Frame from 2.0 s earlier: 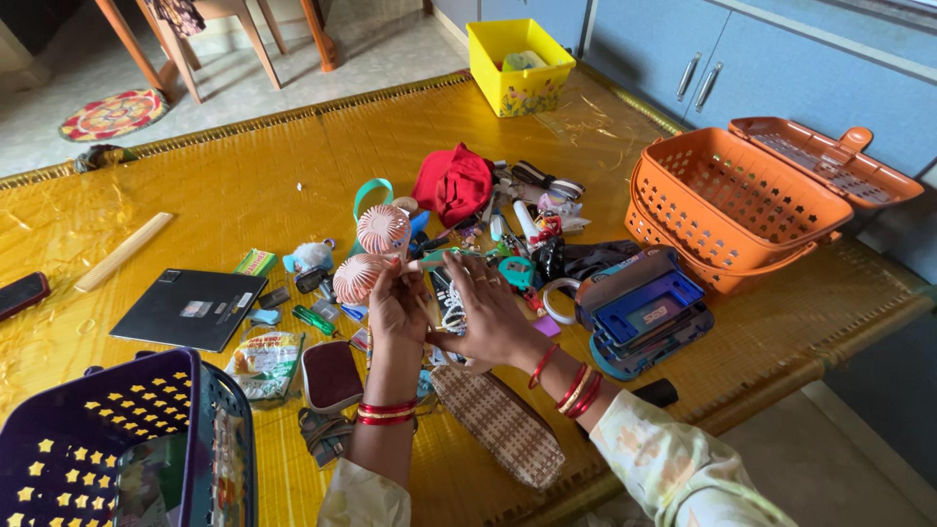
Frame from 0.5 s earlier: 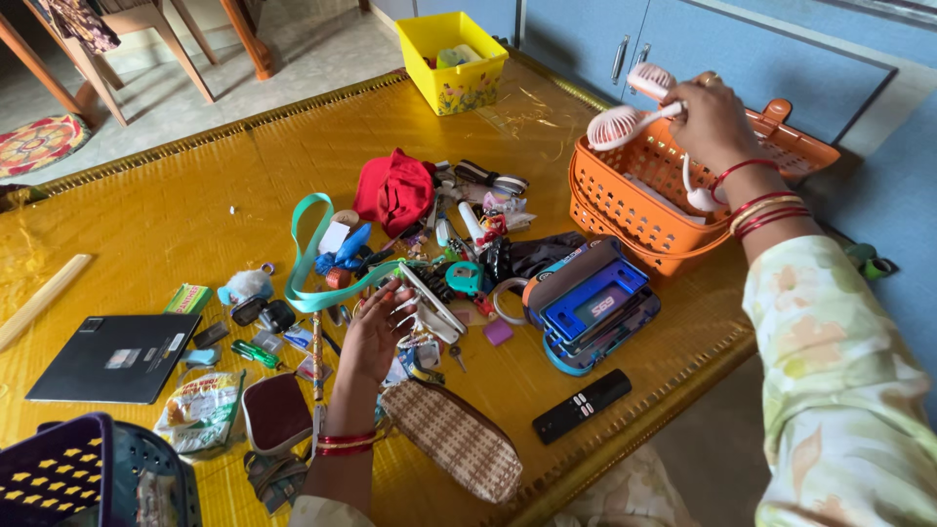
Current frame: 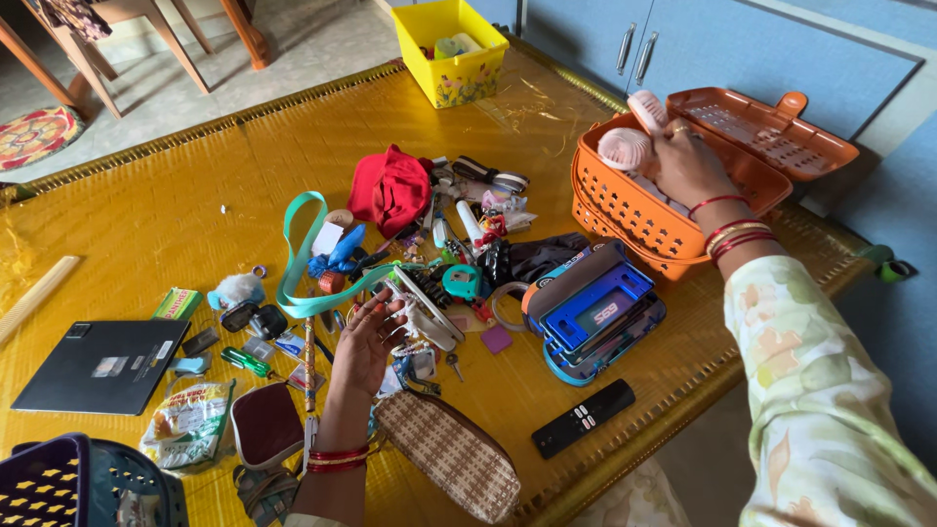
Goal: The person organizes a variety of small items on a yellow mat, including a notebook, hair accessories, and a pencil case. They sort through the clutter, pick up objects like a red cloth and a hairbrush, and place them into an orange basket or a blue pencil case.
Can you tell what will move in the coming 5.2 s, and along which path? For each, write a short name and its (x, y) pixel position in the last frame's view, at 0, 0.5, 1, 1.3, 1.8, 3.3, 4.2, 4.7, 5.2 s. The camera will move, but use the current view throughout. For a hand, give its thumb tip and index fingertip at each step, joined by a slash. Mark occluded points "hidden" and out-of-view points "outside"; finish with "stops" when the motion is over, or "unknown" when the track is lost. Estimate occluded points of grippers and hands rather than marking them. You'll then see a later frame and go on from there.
pink neck fan: (638, 142) (638, 172) (646, 173) (642, 177) (640, 174) (645, 180) (645, 180) (645, 180) hidden
red cloth cap: (389, 190) (389, 190) (389, 190) (389, 190) (389, 190) (385, 192) (565, 93) (675, 99) (665, 169)
left hand: (375, 310)/(385, 293) (378, 311)/(388, 293) (376, 312)/(388, 297) (377, 311)/(387, 298) (376, 311)/(386, 297) (273, 311)/(289, 297) (298, 305)/(314, 289) (305, 309)/(315, 294) (309, 309)/(319, 295)
right hand: (659, 161)/(655, 142) (664, 177)/(662, 173) (668, 187)/(666, 179) (662, 182)/(662, 175) (672, 189)/(659, 185) (413, 209)/(416, 200) (607, 96)/(604, 89) (710, 114)/(716, 100) (677, 191)/(684, 195)

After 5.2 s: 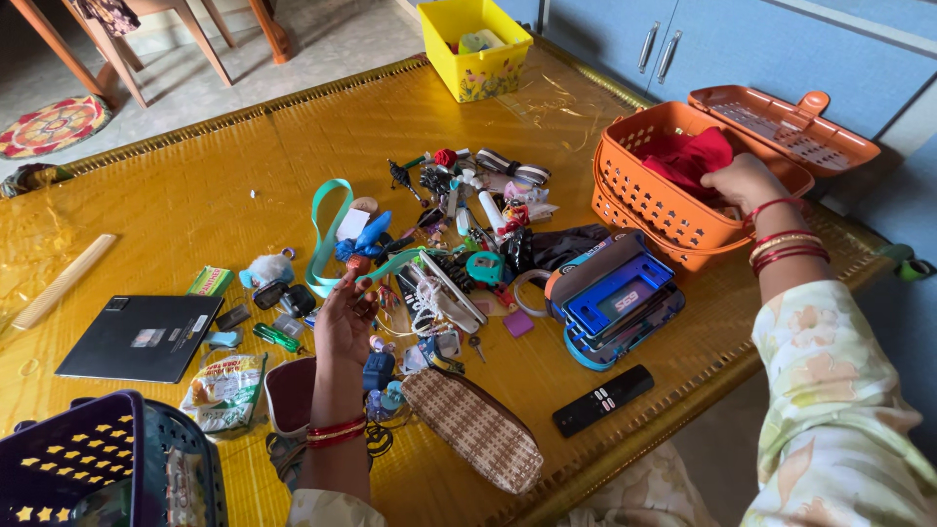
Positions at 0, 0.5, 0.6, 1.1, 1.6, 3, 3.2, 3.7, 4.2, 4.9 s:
dark grey cloth: (567, 244) (567, 244) (567, 244) (567, 244) (567, 244) (567, 244) (567, 244) (552, 250) (586, 216) (721, 238)
blue pencil case: (615, 299) (615, 299) (615, 299) (615, 299) (615, 299) (615, 299) (615, 299) (615, 299) (615, 299) (644, 320)
left hand: (344, 283)/(352, 271) (346, 283)/(352, 272) (345, 282)/(352, 271) (346, 283)/(353, 273) (340, 280)/(347, 269) (341, 284)/(349, 274) (341, 281)/(350, 269) (344, 277)/(352, 264) (384, 278)/(388, 265) (586, 309)/(568, 294)
right hand: (703, 179)/(710, 184) (720, 176)/(746, 167) (695, 173)/(715, 161) (688, 201)/(696, 194) (681, 198)/(684, 189) (524, 196)/(526, 190) (513, 213)/(505, 203) (578, 265)/(570, 238) (614, 230)/(622, 211) (755, 233)/(737, 215)

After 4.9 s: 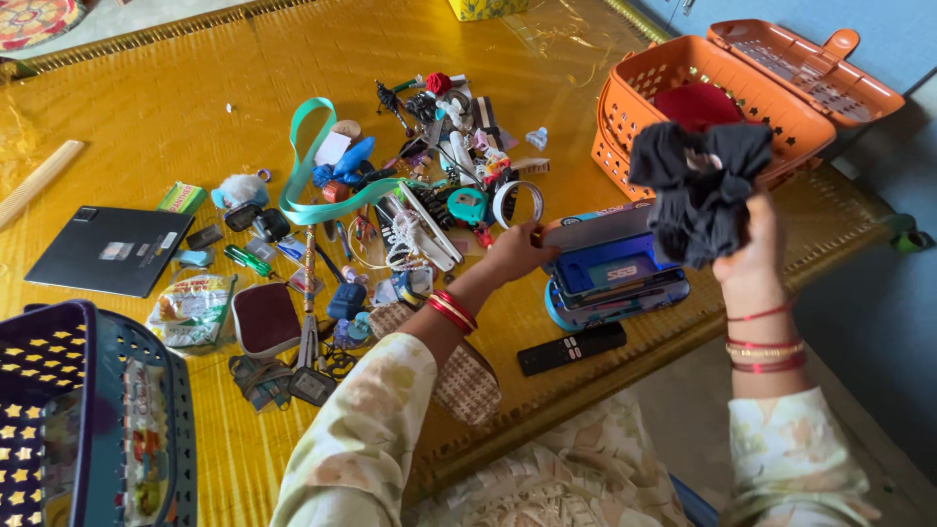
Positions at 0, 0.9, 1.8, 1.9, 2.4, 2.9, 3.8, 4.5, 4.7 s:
dark grey cloth: (700, 183) (696, 286) (727, 264) stops
blue pencil case: (615, 266) (599, 273) (592, 261) (586, 257) stops
blue pen: (326, 261) (326, 261) (326, 261) (326, 261) (326, 261) (314, 259) (490, 217) hidden hidden
left hand: (558, 251)/(543, 234) (542, 258)/(544, 238) (551, 231)/(543, 216) (546, 229)/(540, 213) (378, 217)/(378, 192) (257, 268)/(258, 259) (333, 238)/(332, 242) stops
right hand: (740, 183)/(726, 161) (712, 279)/(722, 267) (631, 287)/(688, 247) (611, 296)/(666, 252) (550, 260)/(573, 224) (303, 266)/(311, 258) (516, 238)/(504, 225) (634, 293)/(624, 285) (630, 296)/(615, 288)

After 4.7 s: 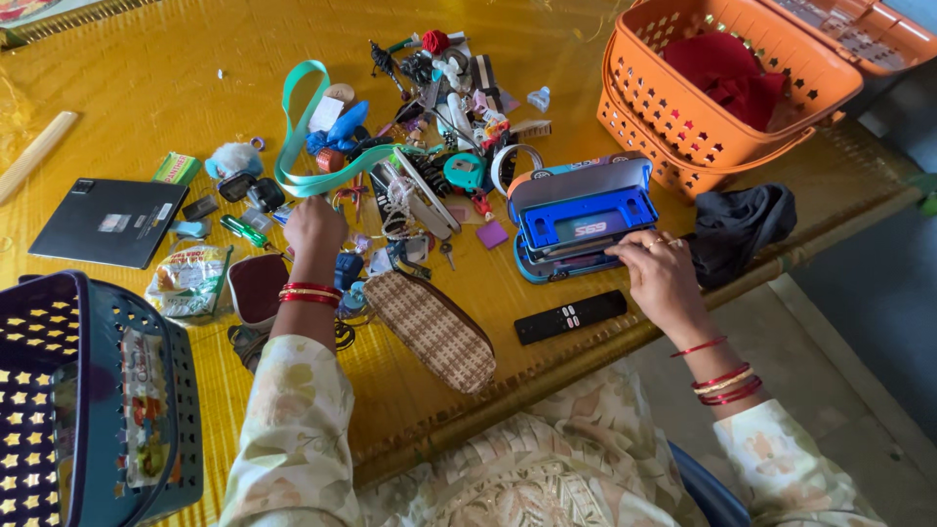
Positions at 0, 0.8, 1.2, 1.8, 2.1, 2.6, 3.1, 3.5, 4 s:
dark pencil: hidden hidden (472, 208) (590, 236) (575, 241) hidden hidden hidden hidden
left hand: (329, 215)/(324, 210) (326, 209)/(320, 206) (467, 209)/(463, 201) (498, 223)/(493, 214) (417, 213)/(417, 207) (355, 193)/(353, 192) (351, 181)/(351, 184) (351, 194)/(351, 197) (423, 217)/(419, 213)
right hand: (626, 262)/(611, 254) (619, 253)/(601, 246) (545, 252)/(542, 231) (633, 232)/(625, 223) (617, 231)/(594, 224) (610, 231)/(588, 218) (597, 235)/(577, 226) (588, 234)/(575, 227) (520, 240)/(511, 215)

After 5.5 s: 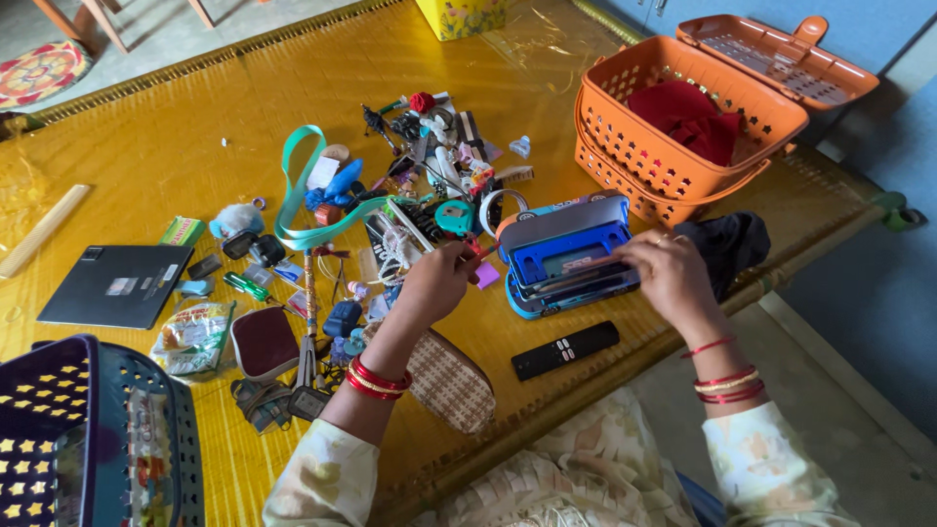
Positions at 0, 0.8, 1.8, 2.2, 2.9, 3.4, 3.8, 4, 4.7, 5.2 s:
brown pencil: (589, 263) (564, 283) hidden hidden hidden hidden hidden hidden hidden hidden
red pencil: (485, 252) (493, 266) (501, 256) (544, 253) (582, 255) (573, 266) stops
thin pale stick: hidden hidden hidden hidden hidden hidden hidden hidden (251, 234) (380, 246)
left hand: (473, 261)/(473, 262) (488, 272)/(484, 275) (497, 261)/(493, 261) (532, 257)/(528, 253) (564, 263)/(575, 260) (406, 247)/(415, 230) (315, 284)/(316, 278) (324, 280)/(325, 280) (259, 250)/(253, 238) (379, 264)/(383, 250)
right hand: (633, 256)/(618, 252) (601, 290)/(581, 275) (609, 290)/(590, 274) (599, 296)/(577, 281) (628, 280)/(616, 262) (621, 280)/(605, 267) (567, 285)/(550, 285) (530, 290)/(512, 288) (464, 308)/(447, 305) (396, 245)/(389, 232)

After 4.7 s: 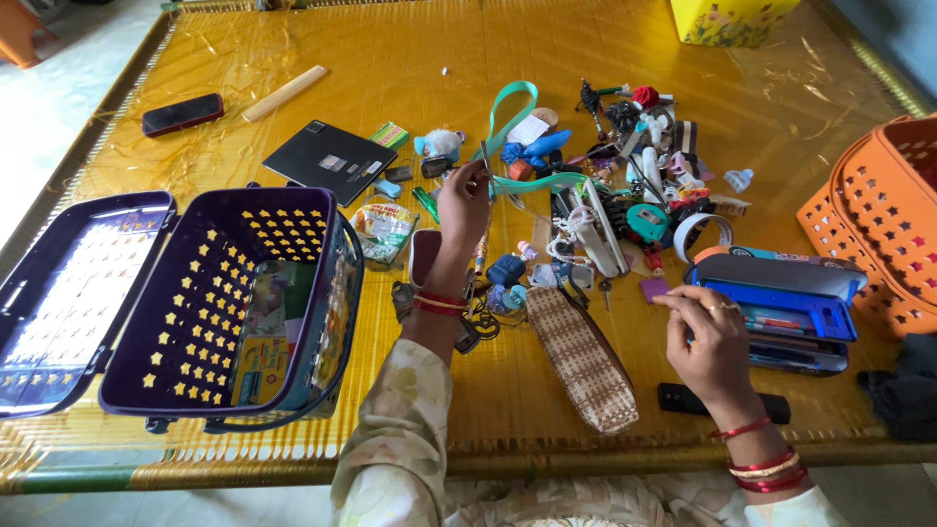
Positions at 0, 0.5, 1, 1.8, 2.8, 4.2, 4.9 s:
thin pale stick: (485, 161) (611, 217) (759, 239) outside (605, 269) (620, 285) (642, 276)
patterned decorative stick: (482, 249) (482, 249) (482, 249) (482, 249) (482, 249) (482, 249) (492, 215)
left hand: (485, 178)/(484, 165) (599, 234)/(610, 223) (567, 227)/(572, 221) (543, 234)/(535, 218) (558, 277)/(574, 251) (406, 243)/(383, 234) (477, 241)/(472, 240)
right hand: (675, 310)/(660, 300) (631, 223)/(630, 208) (802, 241)/(795, 240) outside (643, 269)/(628, 259) (639, 283)/(627, 280) (654, 281)/(644, 278)

